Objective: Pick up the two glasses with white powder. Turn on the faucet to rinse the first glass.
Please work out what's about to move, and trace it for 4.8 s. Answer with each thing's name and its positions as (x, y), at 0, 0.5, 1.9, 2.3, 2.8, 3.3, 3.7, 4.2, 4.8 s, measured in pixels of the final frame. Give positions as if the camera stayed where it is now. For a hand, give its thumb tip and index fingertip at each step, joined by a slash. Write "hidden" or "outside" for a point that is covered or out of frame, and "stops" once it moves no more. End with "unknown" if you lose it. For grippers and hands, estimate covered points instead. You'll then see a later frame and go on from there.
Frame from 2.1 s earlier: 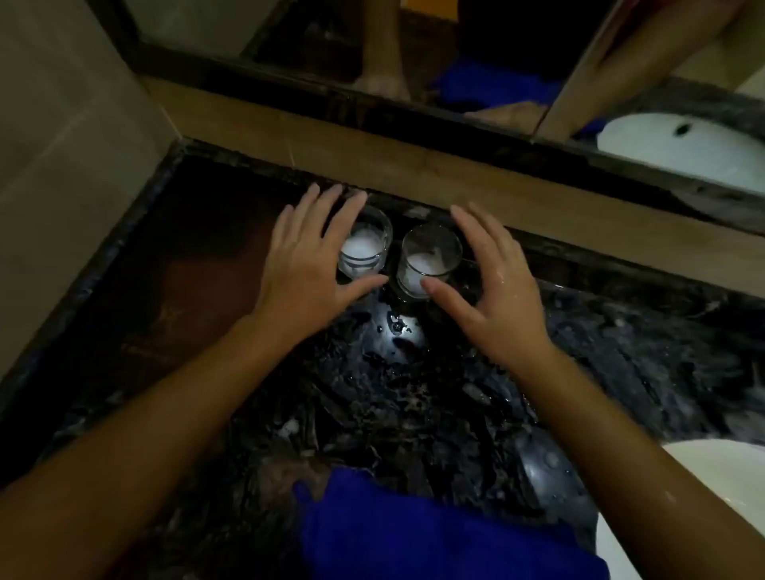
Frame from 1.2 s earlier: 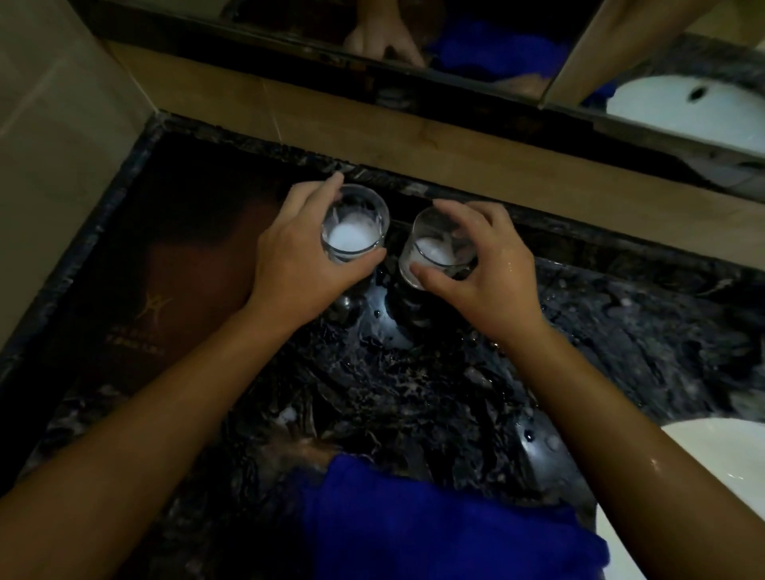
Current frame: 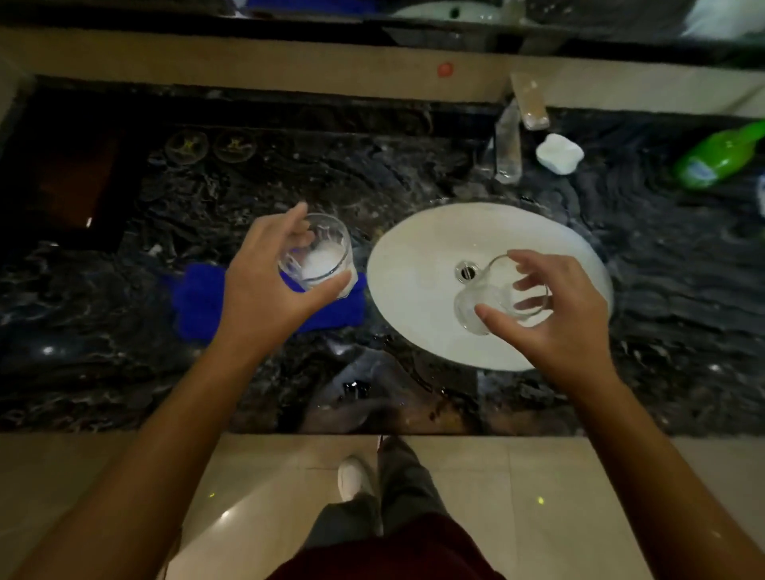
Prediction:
clear drinking glass: (502, 295) (546, 379) (539, 391) (541, 390) (541, 390) (511, 305) (469, 229) (472, 219) (483, 215)
clear drinking glass: (318, 255) (407, 359) (422, 388) stops
chrome faucet lever: (530, 102) (530, 102) (530, 102) (530, 102) (530, 102) (530, 102) (530, 102) (521, 96) (522, 86)
left hand: (345, 276)/(301, 205) (436, 385)/(398, 318) (445, 418)/(422, 357) (523, 411)/(489, 340) (572, 429)/(520, 354) (533, 331)/(504, 292) (487, 251)/(461, 213) (490, 240)/(467, 206) (499, 235)/(477, 203)
right hand: (482, 311)/(510, 256) (532, 399)/(544, 347) (529, 414)/(533, 364) (572, 382)/(568, 344) (602, 383)/(603, 351) (600, 380)/(599, 350) (560, 234)/(573, 204) (529, 125)/(526, 103) (536, 89)/(532, 83)

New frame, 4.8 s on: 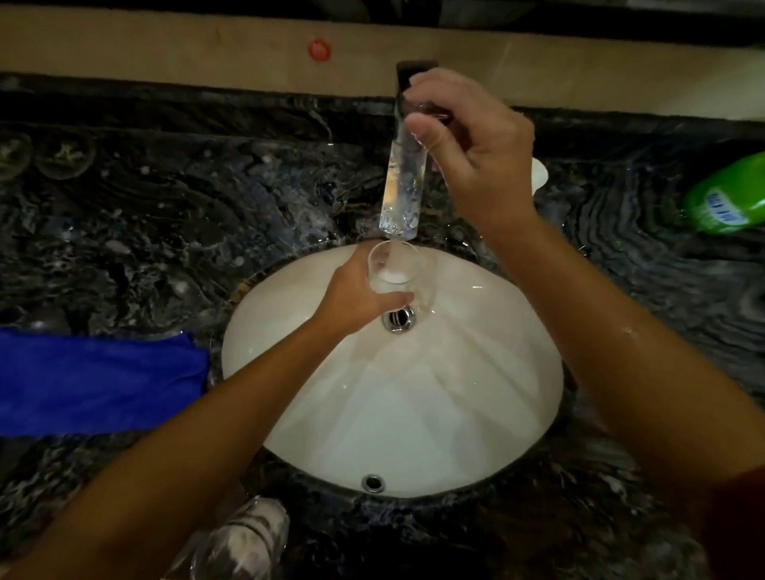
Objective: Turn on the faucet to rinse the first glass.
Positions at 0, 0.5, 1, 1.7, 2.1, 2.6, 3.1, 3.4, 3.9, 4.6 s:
clear drinking glass: (393, 267) (391, 269) (387, 273) (385, 279) (386, 292) (375, 291) (391, 284) (394, 287) (387, 283) (381, 283)
left hand: (412, 297)/(390, 247) (413, 301)/(389, 252) (410, 302)/(388, 251) (406, 300)/(399, 266) (402, 253)/(410, 260) (373, 256)/(396, 272) (380, 248)/(398, 267) (403, 266)/(385, 260) (378, 257)/(387, 255) (365, 276)/(376, 286)
right hand: (423, 106)/(422, 92) (414, 268)/(403, 268) (385, 280)/(373, 282) (369, 262)/(367, 282) (404, 251)/(393, 262) (374, 278)/(355, 265) (390, 287)/(407, 264) (412, 257)/(396, 277) (399, 266)/(396, 266) (391, 253)/(381, 256)

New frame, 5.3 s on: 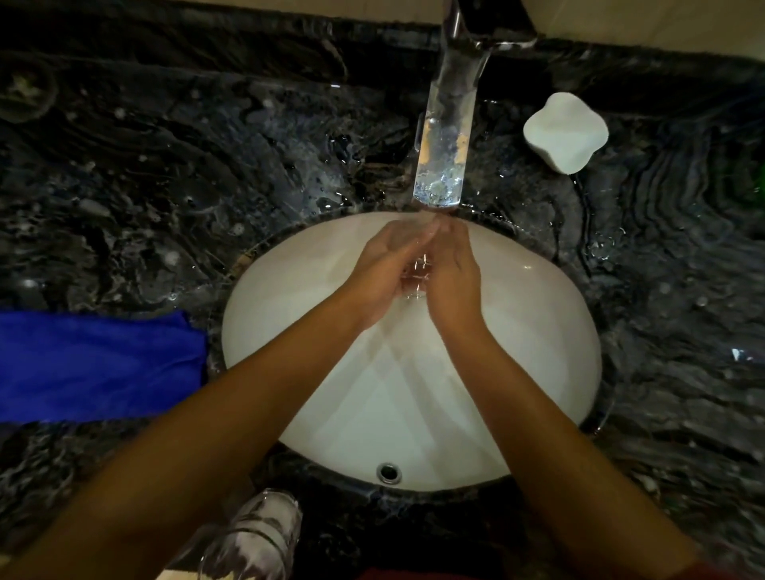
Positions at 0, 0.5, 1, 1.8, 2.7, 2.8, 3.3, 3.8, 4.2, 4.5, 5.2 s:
clear drinking glass: (416, 263) (421, 267) (421, 258) (411, 236) (424, 243) (423, 244) (407, 245) (402, 244) (429, 236) (427, 241) (418, 257)
left hand: (433, 229)/(432, 232) (428, 236)/(419, 215) (430, 217)/(425, 209) (412, 209)/(401, 195) (452, 227)/(430, 190) (453, 231)/(436, 199) (400, 203)/(405, 207) (387, 202)/(398, 207) (464, 232)/(435, 204) (454, 245)/(445, 209) (424, 234)/(415, 216)
right hand: (442, 225)/(424, 215) (433, 240)/(409, 262) (439, 220)/(426, 236) (429, 203)/(412, 211) (430, 233)/(402, 253) (433, 229)/(394, 258) (407, 258)/(408, 216) (403, 264)/(406, 220) (445, 226)/(409, 239) (430, 238)/(401, 273) (417, 212)/(394, 238)

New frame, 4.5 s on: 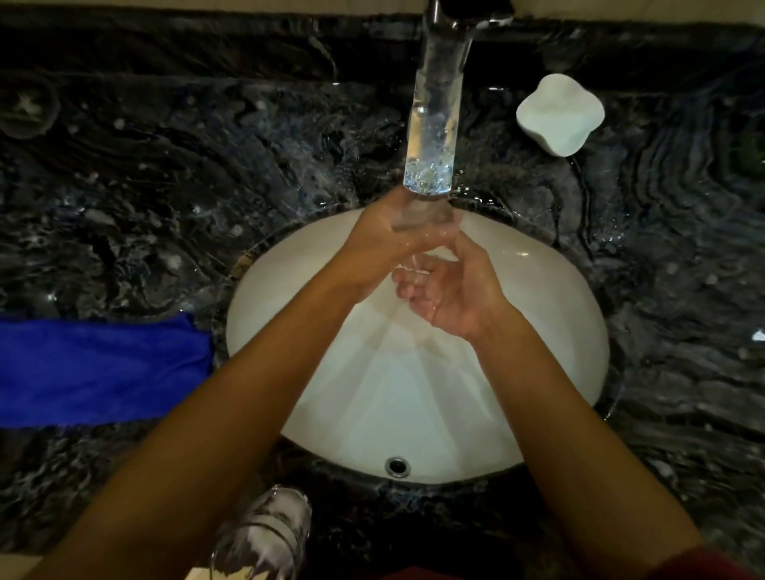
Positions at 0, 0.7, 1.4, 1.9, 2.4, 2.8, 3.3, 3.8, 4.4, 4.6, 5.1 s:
clear drinking glass: (423, 233) (415, 250) (399, 250) (400, 248) (414, 234) (416, 233) (398, 229) (411, 235) (387, 238) (409, 269) (396, 264)
left hand: (450, 236)/(440, 200) (419, 226)/(410, 208) (385, 226)/(412, 246) (382, 226)/(405, 246) (378, 201)/(399, 211) (383, 197)/(399, 209) (384, 199)/(407, 225) (405, 216)/(402, 210) (373, 215)/(398, 241) (400, 234)/(436, 278) (398, 228)/(416, 244)
right hand: (426, 230)/(399, 266) (411, 204)/(391, 232) (396, 207)/(393, 209) (392, 218)/(401, 225) (408, 259)/(401, 261) (408, 225)/(388, 221) (405, 246)/(412, 237) (417, 211)/(391, 217) (409, 212)/(401, 227) (409, 205)/(410, 234) (391, 276)/(383, 236)

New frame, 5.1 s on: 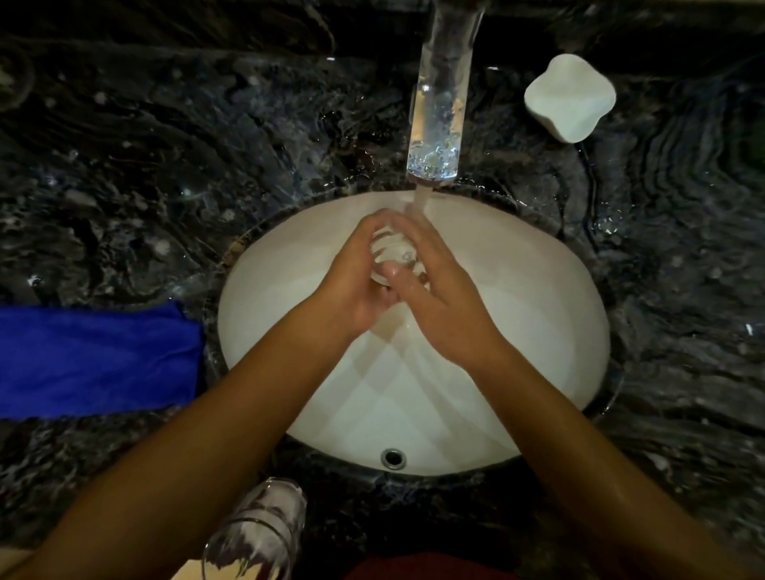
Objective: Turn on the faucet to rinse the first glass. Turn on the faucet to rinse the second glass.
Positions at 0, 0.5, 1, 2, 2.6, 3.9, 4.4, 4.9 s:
clear drinking glass: (394, 254) (403, 242) (389, 265) (328, 285) (307, 288) (498, 498) (503, 498) (513, 497)
chrome faucet lever: outside outside outside outside outside (480, 20) stops
left hand: (398, 216)/(415, 233) (425, 251)/(400, 209) (434, 290)/(416, 214) (334, 248)/(348, 280) (302, 259)/(316, 271) outside/(555, 501) outside/(520, 486) outside/(509, 490)
right hand: (390, 266)/(382, 224) (431, 234)/(423, 220) (428, 272)/(428, 259) (445, 118)/outside (430, 172)/(475, 37) (613, 318)/(614, 257) (464, 374)/(447, 303) (296, 574)/(205, 534)

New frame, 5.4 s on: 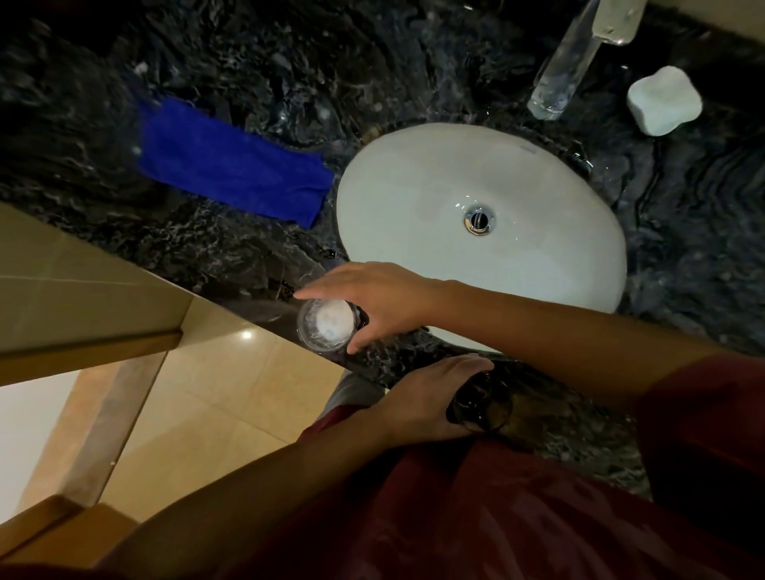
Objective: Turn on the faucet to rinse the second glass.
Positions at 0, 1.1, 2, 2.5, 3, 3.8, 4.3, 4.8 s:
clear drinking glass: (480, 401) (461, 396) (461, 396) (461, 396) hidden hidden hidden hidden
clear drinking glass: (329, 324) (492, 215) (485, 165) (504, 153) (508, 152) (492, 161) (491, 182) (482, 180)
chrome faucet lever: (618, 20) (618, 20) outside outside outside stops
left hand: (484, 425)/(486, 359) (499, 278)/(472, 181) (512, 192)/(483, 143) (525, 177)/(501, 133) (520, 183)/(511, 135) (505, 188)/(504, 148) (510, 135)/(522, 164) (507, 131)/(491, 152)
right hand: (347, 350)/(300, 287) (473, 245)/(517, 169) (593, 44)/outside outside (517, 154)/(501, 152) (480, 146)/(475, 163) (530, 140)/(513, 142) (497, 148)/(509, 159)

